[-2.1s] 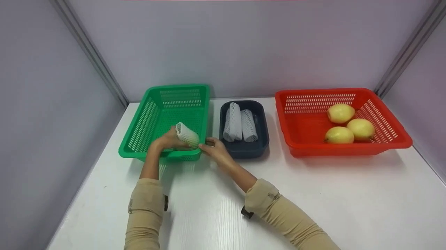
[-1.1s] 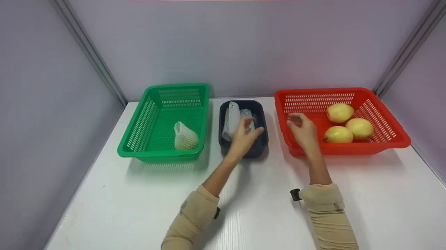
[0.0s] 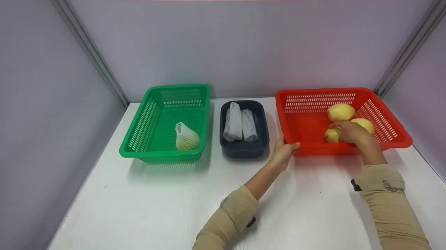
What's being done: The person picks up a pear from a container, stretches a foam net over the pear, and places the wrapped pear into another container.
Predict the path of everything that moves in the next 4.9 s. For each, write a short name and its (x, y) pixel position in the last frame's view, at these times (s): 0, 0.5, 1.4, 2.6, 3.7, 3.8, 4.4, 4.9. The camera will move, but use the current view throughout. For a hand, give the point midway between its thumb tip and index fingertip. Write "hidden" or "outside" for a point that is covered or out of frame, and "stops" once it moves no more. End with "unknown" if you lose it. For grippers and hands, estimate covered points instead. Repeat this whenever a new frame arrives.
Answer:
yellow pear: (337, 135) (330, 132) (325, 131) (302, 122) (260, 145) (258, 147) (250, 155) (250, 165)
left hand: (297, 139) (297, 139) (297, 138) (287, 132) (256, 144) (253, 146) (247, 154) (248, 167)
right hand: (331, 132) (326, 129) (320, 131) (299, 118) (259, 144) (256, 146) (249, 155) (249, 168)

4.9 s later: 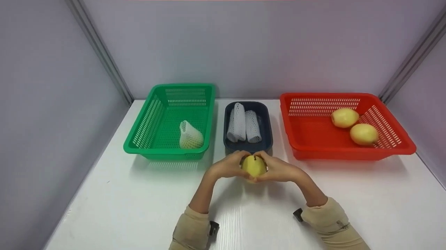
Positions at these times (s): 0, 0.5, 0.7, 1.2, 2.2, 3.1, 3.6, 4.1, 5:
yellow pear: (254, 166) (253, 169) (253, 172) (253, 175) (254, 177) stops
left hand: (251, 168) (251, 171) (251, 173) (254, 176) (254, 178) (245, 154) (228, 138) (228, 143) (228, 143)
right hand: (252, 169) (251, 171) (250, 173) (249, 176) (250, 178) (254, 163) (256, 138) (256, 129) (257, 129)

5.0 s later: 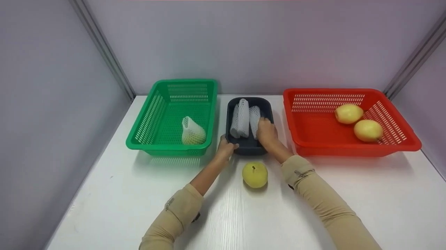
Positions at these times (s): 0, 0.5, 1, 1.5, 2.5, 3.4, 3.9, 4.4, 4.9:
white foam net sleeve: (256, 122) (260, 116) (269, 109) (273, 119) (273, 132) (267, 134) (266, 141) (257, 161) (257, 166)
left hand: (231, 139) (231, 140) (231, 140) (229, 139) (249, 130) (259, 137) (247, 141) (243, 160) (242, 163)
right hand: (260, 125) (266, 116) (282, 110) (291, 119) (292, 127) (271, 132) (276, 139) (268, 158) (267, 162)

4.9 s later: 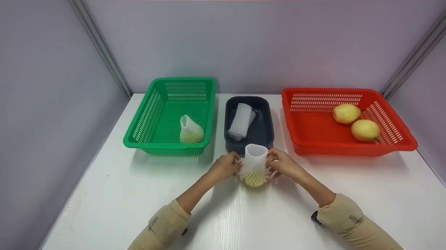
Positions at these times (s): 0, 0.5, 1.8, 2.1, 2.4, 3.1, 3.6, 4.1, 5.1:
yellow pear: (254, 175) (254, 175) (255, 175) (255, 175) (255, 175) (255, 175) (255, 174) (256, 170) (271, 117)
white foam net sleeve: (255, 165) (255, 165) (255, 168) (254, 169) (255, 169) (254, 171) (255, 170) (256, 167) (270, 114)
left hand: (240, 162) (245, 164) (249, 175) (248, 171) (249, 171) (249, 176) (252, 177) (248, 174) (260, 121)
right hand: (265, 161) (261, 162) (259, 173) (257, 170) (258, 172) (257, 173) (255, 174) (259, 173) (279, 120)

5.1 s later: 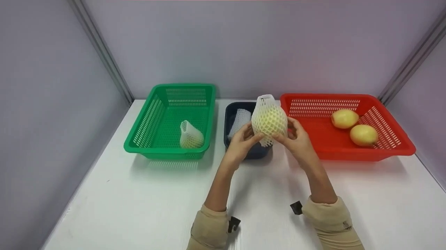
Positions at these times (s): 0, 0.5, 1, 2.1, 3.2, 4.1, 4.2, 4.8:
yellow pear: (269, 122) (270, 121) (268, 122) (262, 128) (278, 130) (284, 132) (282, 132) (276, 135)
white foam net sleeve: (268, 119) (270, 119) (268, 120) (262, 126) (278, 128) (283, 131) (281, 131) (275, 134)
left hand: (259, 126) (257, 126) (251, 123) (258, 128) (263, 130) (268, 136) stops
right hand: (277, 125) (278, 125) (284, 124) (282, 127) (284, 125) (297, 121) (295, 121) (289, 126)

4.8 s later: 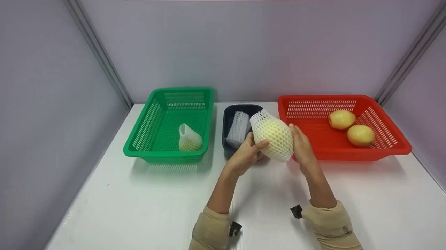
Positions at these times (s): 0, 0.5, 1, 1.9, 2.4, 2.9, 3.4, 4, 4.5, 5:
yellow pear: (273, 137) (271, 138) (270, 135) (265, 131) (239, 123) (220, 120) (205, 116) (165, 118) (168, 137) (164, 135)
white foam net sleeve: (272, 135) (270, 135) (270, 135) (264, 130) (238, 122) (219, 120) (203, 116) (162, 116) (167, 133) (163, 132)
left hand: (265, 134) (267, 137) (268, 134) (258, 127) (231, 120) (214, 118) (198, 114) (157, 113) (162, 130) (159, 130)
right hand: (286, 128) (286, 129) (284, 127) (271, 134) (255, 118) (206, 143) (200, 145) stops

